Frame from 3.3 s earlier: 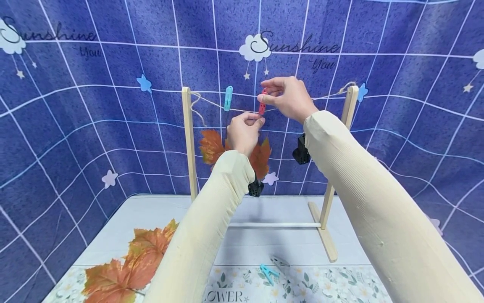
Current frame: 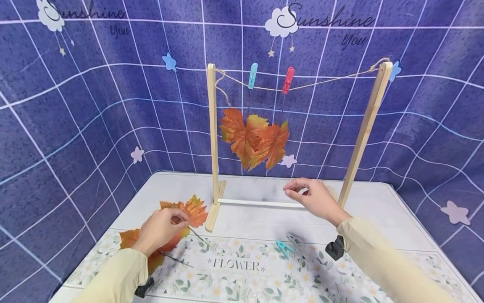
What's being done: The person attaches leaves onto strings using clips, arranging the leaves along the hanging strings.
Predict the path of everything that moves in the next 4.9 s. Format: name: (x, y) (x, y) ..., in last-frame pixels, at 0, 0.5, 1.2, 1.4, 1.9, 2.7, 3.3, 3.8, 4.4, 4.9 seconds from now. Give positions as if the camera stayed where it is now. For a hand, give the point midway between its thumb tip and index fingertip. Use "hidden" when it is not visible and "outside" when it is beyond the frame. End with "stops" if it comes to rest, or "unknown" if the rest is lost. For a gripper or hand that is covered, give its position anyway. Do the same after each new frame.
turquoise clothespin: (284, 248) (284, 248) (284, 248) (284, 248) (283, 245) (287, 236) (290, 215) (291, 200) (294, 195) (302, 185)
orange maple leaf: (135, 242) (135, 242) (137, 244) (137, 244) (130, 258) (141, 252) (182, 254) (205, 233) (237, 218) (258, 207)
left hand: (183, 225) (173, 249) (176, 262) (176, 261) (177, 257) (185, 246) (201, 232) (218, 207) (242, 191) (262, 177)
right hand: (280, 192) (281, 211) (281, 232) (281, 238) (281, 250) (284, 241) (285, 214) (288, 198) (292, 192) (296, 179)

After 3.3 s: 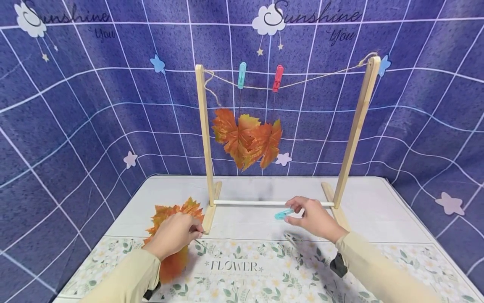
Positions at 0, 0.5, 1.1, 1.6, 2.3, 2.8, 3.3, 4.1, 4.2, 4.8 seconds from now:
turquoise clothespin: (284, 214) (285, 200) (288, 194) (295, 184) (317, 153) (328, 126) (325, 105) (310, 72) stops
orange maple leaf: (172, 261) (193, 239) (225, 222) (246, 210) (287, 196) (300, 185) (310, 168) (311, 147) (311, 144) (310, 139)
left hand: (196, 236) (212, 209) (236, 193) (254, 177) (291, 160) (300, 148) (308, 130) (304, 107) (304, 105) (300, 103)
right hand: (281, 213) (283, 197) (286, 191) (289, 178) (311, 150) (321, 122) (320, 97) (305, 65) stops

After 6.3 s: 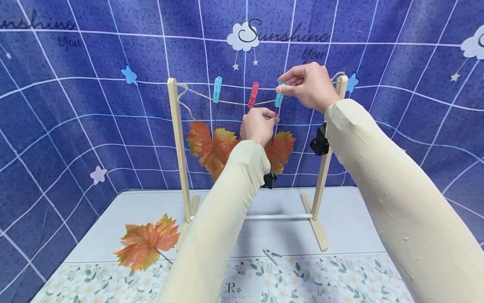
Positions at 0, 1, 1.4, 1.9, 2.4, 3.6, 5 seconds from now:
turquoise clothespin: (280, 95) (277, 92) (276, 93) (280, 85) (277, 91) stops
right hand: (273, 86) (271, 79) (269, 80) (275, 73) (271, 77) stops

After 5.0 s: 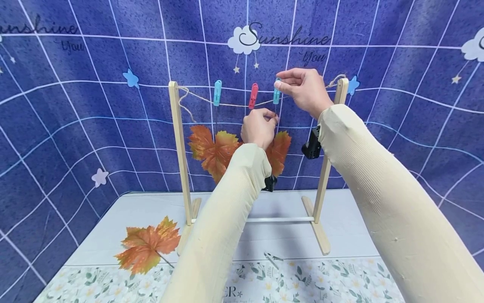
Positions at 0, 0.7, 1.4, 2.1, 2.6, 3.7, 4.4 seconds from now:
orange maple leaf: (278, 151) (277, 152) (276, 153) (278, 152) (277, 151) (277, 155) (272, 160)
left hand: (272, 116) (272, 117) (272, 118) (271, 116) (271, 115) (272, 120) (267, 127)
right hand: (271, 81) (273, 82) (278, 73) (272, 81) (272, 83) (274, 85) (283, 95)

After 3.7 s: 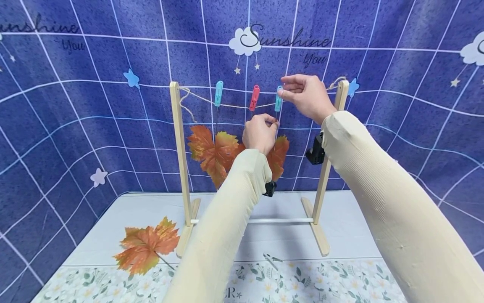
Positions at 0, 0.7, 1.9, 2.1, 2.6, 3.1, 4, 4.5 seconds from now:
orange maple leaf: (278, 156) (269, 163) stops
orange maple leaf: (147, 246) (147, 246) (147, 246) (147, 246) (147, 246) (147, 246) (148, 239) (157, 282)
left hand: (272, 121) (267, 128) (212, 180) (199, 193) (172, 232) (157, 256) (161, 255) (177, 253)
right hand: (275, 86) (284, 96) (279, 173) (278, 189) (274, 223) (271, 250) (271, 260) (269, 255)

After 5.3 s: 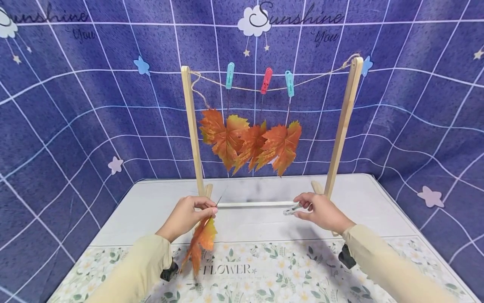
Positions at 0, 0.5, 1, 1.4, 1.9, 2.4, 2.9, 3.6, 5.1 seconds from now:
orange maple leaf: (201, 242) (228, 226) (250, 224) (273, 216) (293, 202) (304, 185) (315, 165) (319, 141) (320, 135)
gray clothespin: (293, 209) (301, 188) (302, 175) (309, 163) (312, 151) (321, 135) (330, 97) (330, 71) (324, 71)
left hand: (212, 211) (228, 199) (251, 194) (270, 188) (290, 175) (300, 157) (310, 134) (310, 107) (310, 103)
right hand: (289, 209) (296, 185) (301, 174) (309, 161) (311, 147) (321, 131) (330, 92) (327, 65) (318, 62)

